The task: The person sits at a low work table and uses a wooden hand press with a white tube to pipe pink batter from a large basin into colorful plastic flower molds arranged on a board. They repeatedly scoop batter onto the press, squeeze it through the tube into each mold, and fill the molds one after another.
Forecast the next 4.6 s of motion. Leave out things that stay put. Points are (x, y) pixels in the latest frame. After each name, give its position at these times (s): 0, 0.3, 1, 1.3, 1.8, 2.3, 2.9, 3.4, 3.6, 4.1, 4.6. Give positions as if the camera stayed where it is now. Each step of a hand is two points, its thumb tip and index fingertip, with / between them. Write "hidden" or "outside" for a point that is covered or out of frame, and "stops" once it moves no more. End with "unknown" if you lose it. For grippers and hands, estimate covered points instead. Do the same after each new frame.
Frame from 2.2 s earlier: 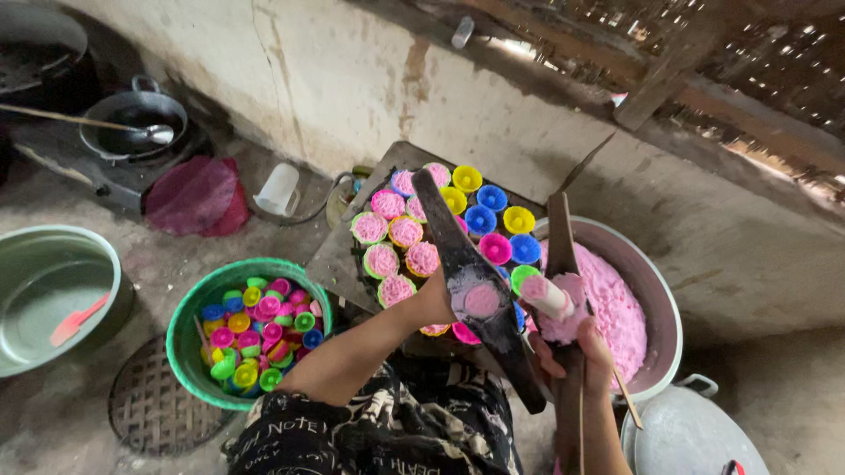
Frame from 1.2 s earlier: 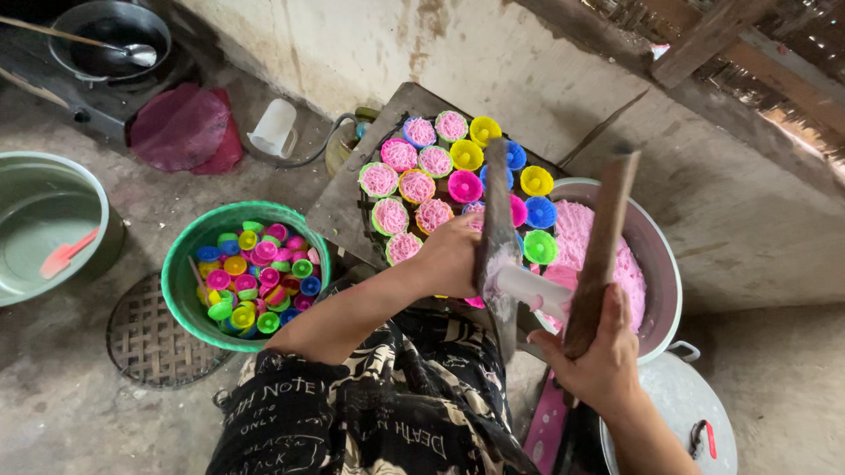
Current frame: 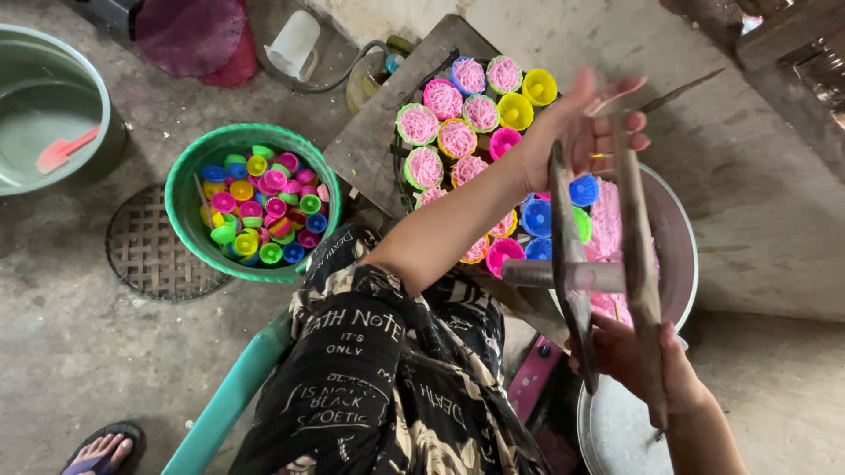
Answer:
dark wooden press handle with metal barrel: (568, 273) (557, 270) (553, 264) (539, 250) (529, 254) (563, 244) (584, 256) (575, 249) (574, 258) (573, 253) (608, 251)
wooden press handle with white plunger: (639, 274) (610, 268) (596, 264) (580, 254) (566, 259) (600, 248) (622, 252) (604, 244) (606, 257) (599, 253) (633, 252)
left hand: (587, 80)/(642, 76) (533, 83)/(589, 94) (525, 79)/(567, 96) (509, 62)/(551, 83) (508, 66)/(547, 95) (545, 33)/(627, 51) (554, 89)/(610, 101) (535, 82)/(583, 98) (540, 99)/(583, 118) (540, 91)/(580, 114) (592, 150)/(640, 137)
right hand: (679, 328)/(574, 320) (643, 315)/(583, 305) (626, 315)/(591, 323) (605, 306)/(583, 288) (587, 317)/(573, 292) (613, 316)/(597, 301) (651, 298)/(617, 321) (631, 287)/(613, 303) (634, 303)/(618, 325) (622, 301)/(610, 317) (640, 314)/(609, 324)

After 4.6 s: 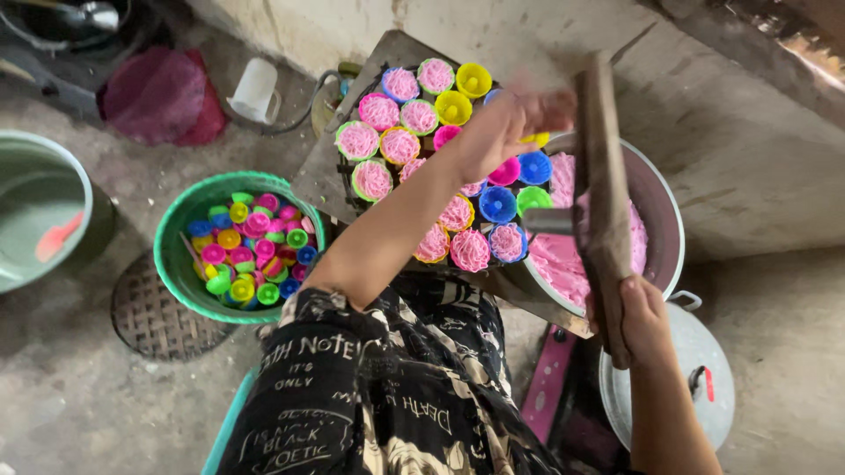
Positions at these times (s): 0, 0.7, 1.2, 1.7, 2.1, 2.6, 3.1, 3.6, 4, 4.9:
dark wooden press handle with metal barrel: (581, 222) (545, 319) (413, 219) (237, 171) (157, 193) (138, 200) (205, 178) (522, 245) (556, 280) (548, 239)
wooden press handle with white plunger: (606, 218) (638, 305) (702, 312) (408, 166) (339, 188) (318, 213) (370, 219) (536, 301) (513, 290) (508, 271)
spatula with wooden handle: (619, 322) (619, 322) (619, 322) (589, 272) (604, 294) (541, 301) (579, 322) (717, 296) (714, 309) (718, 320)
left hand: (530, 126)/(575, 103) (526, 313)/(525, 297) (457, 255)/(461, 238) (292, 174)/(276, 146) (204, 194)/(203, 160) (185, 211)/(188, 177) (253, 210)/(253, 174) (527, 269)/(537, 235) (551, 280)/(561, 258) (536, 237)/(536, 223)
right hand: (627, 279)/(599, 295) (588, 310)/(608, 294) (817, 352)/(834, 351) (571, 259)/(598, 257) (612, 304)/(613, 302) (535, 299)/(547, 308) (568, 318)/(571, 317) (719, 326)/(715, 305) (715, 327)/(711, 290) (711, 317)/(735, 290)

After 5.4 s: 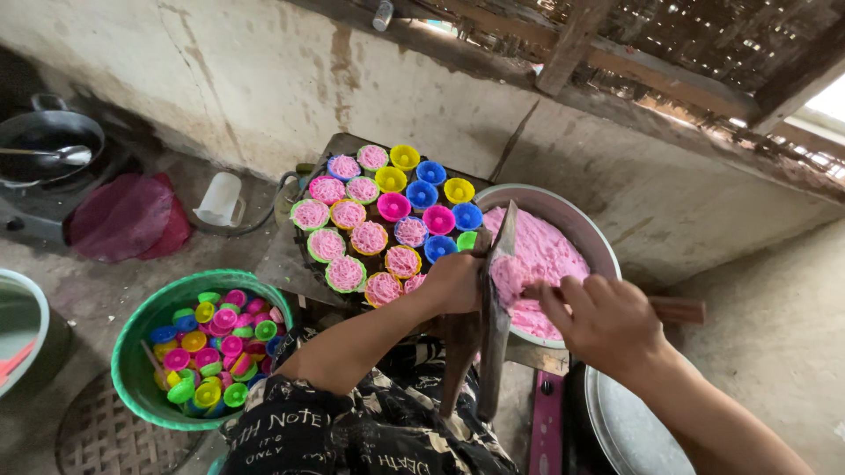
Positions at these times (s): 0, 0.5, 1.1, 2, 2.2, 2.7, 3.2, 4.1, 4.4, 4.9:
dark wooden press handle with metal barrel: (498, 290) (497, 258) (515, 266) (485, 245) (446, 210) (436, 266) (450, 296) (497, 214) (470, 191) (484, 218)
wooden press handle with white plunger: (461, 330) (508, 318) (498, 315) (493, 306) (503, 292) (532, 294) (529, 269) (550, 212) (508, 175) (530, 185)
spatula with wooden handle: (561, 297) (567, 284) (579, 288) (610, 292) (574, 339) stops
left hand: (490, 291)/(488, 274) (493, 264)/(491, 246) (503, 259)/(502, 251) (491, 245)/(490, 240) (482, 239)/(483, 226) (450, 283)/(455, 253) (453, 316)/(464, 267) (486, 235)/(491, 213) (460, 218)/(470, 185) (440, 101)/(469, 80)
right hand: (557, 298)/(552, 283) (577, 294)/(574, 282) (584, 301)/(597, 293) (606, 301)/(619, 295) (600, 287)/(577, 277) (579, 302)/(504, 281) (553, 281)/(522, 254) (510, 258)/(572, 172) (527, 243)/(488, 215) (591, 228)/(527, 279)

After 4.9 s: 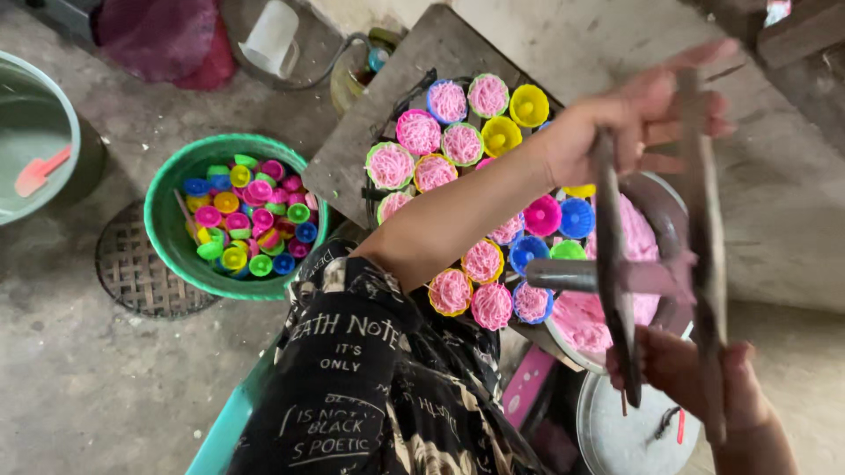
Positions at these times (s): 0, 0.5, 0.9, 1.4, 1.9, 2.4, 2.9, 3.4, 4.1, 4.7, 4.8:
dark wooden press handle with metal barrel: (611, 274) (580, 269) (574, 252) (565, 255) (576, 262) (605, 277) (596, 263) (588, 268) (647, 283) (711, 348) (660, 378)
wooden press handle with white plunger: (705, 270) (630, 262) (620, 249) (605, 253) (621, 260) (647, 276) (631, 262) (621, 270) (673, 282) (791, 384) (773, 428)
left hand: (648, 94)/(707, 60) (549, 75)/(618, 92) (548, 60)/(604, 86) (544, 63)/(592, 97) (536, 48)/(628, 61) (589, 95)/(658, 114) (579, 85)/(635, 110) (572, 88)/(623, 121) (635, 127)/(686, 153) (672, 351)/(672, 342) (630, 378)/(636, 369)
right hand: (751, 356)/(616, 343) (667, 330)/(614, 320) (647, 314)/(618, 324) (625, 324)/(610, 328) (645, 337)/(603, 340) (670, 332)/(639, 350) (657, 319)/(639, 325) (640, 327)/(629, 330) (676, 349)/(640, 356) (813, 384)/outside (741, 424)/(802, 436)

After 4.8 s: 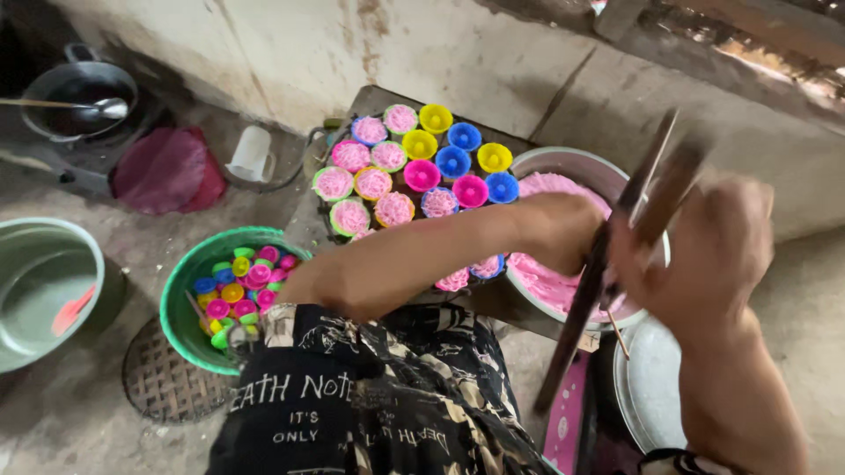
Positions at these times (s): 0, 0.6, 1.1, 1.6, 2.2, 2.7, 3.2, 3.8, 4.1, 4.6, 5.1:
dark wooden press handle with metal barrel: (602, 257) (420, 271) (253, 264) (209, 269) (202, 267) (277, 289) (295, 306) (529, 247) (572, 251) (564, 238) (562, 229)
wooden press handle with white plunger: (654, 218) (691, 329) (418, 243) (354, 285) (348, 282) (429, 305) (428, 326) (529, 299) (545, 284) (529, 278) (533, 268)
spatula with wooden handle: (614, 325) (614, 325) (574, 286) (605, 308) (538, 303) (578, 297) (536, 308) (658, 272) (678, 265) (662, 250) (718, 258)
left hand: (578, 267)/(583, 261) (447, 296)/(459, 259) (303, 261)/(291, 232) (241, 296)/(241, 272) (237, 293)/(237, 272) (344, 307)/(333, 277) (358, 327)/(352, 299) (518, 252)/(522, 240) (566, 250)/(569, 234) (552, 237)/(550, 222) (553, 228)/(549, 218)
right hand: (635, 229)/(672, 211) (772, 322)/(784, 315) (556, 278)/(572, 268) (613, 315)/(609, 316) (527, 301)/(535, 309) (581, 304)/(582, 304) (528, 307)/(535, 313) (671, 289)/(658, 281) (694, 280)/(679, 266) (661, 258)/(659, 243) (712, 266)/(733, 252)

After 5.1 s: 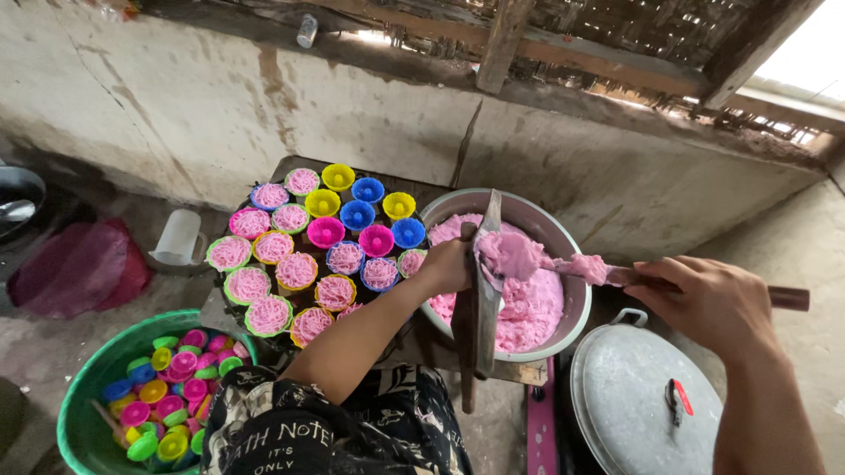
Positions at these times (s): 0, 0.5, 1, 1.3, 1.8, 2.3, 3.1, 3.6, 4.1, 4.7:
dark wooden press handle with metal barrel: (487, 270) (495, 287) (501, 260) (502, 273) (481, 260) (491, 265) (494, 244) (497, 254) (470, 239) (380, 200)
wooden press handle with white plunger: (466, 317) (464, 339) (478, 309) (477, 312) (468, 317) (467, 317) (486, 308) (479, 316) (471, 317) (430, 289)
spatula with wooden handle: (631, 277) (583, 281) (616, 255) (582, 256) (622, 221) (552, 244) (548, 248) (551, 254) (540, 278) (567, 289)
left hand: (478, 271)/(474, 260) (491, 285)/(488, 275) (495, 259)/(487, 247) (500, 271)/(495, 256) (472, 252)/(469, 242) (482, 263)/(478, 249) (480, 229)/(482, 216) (485, 241)/(483, 231) (477, 237)/(477, 215) (408, 219)/(411, 212)
right hand: (628, 286)/(645, 268) (554, 282)/(558, 278) (625, 267)/(635, 255) (568, 266)/(586, 263) (613, 232)/(624, 217) (527, 255)/(525, 249) (549, 250)/(561, 241) (545, 260)/(556, 256) (548, 289)/(553, 279) (545, 279)/(558, 270)

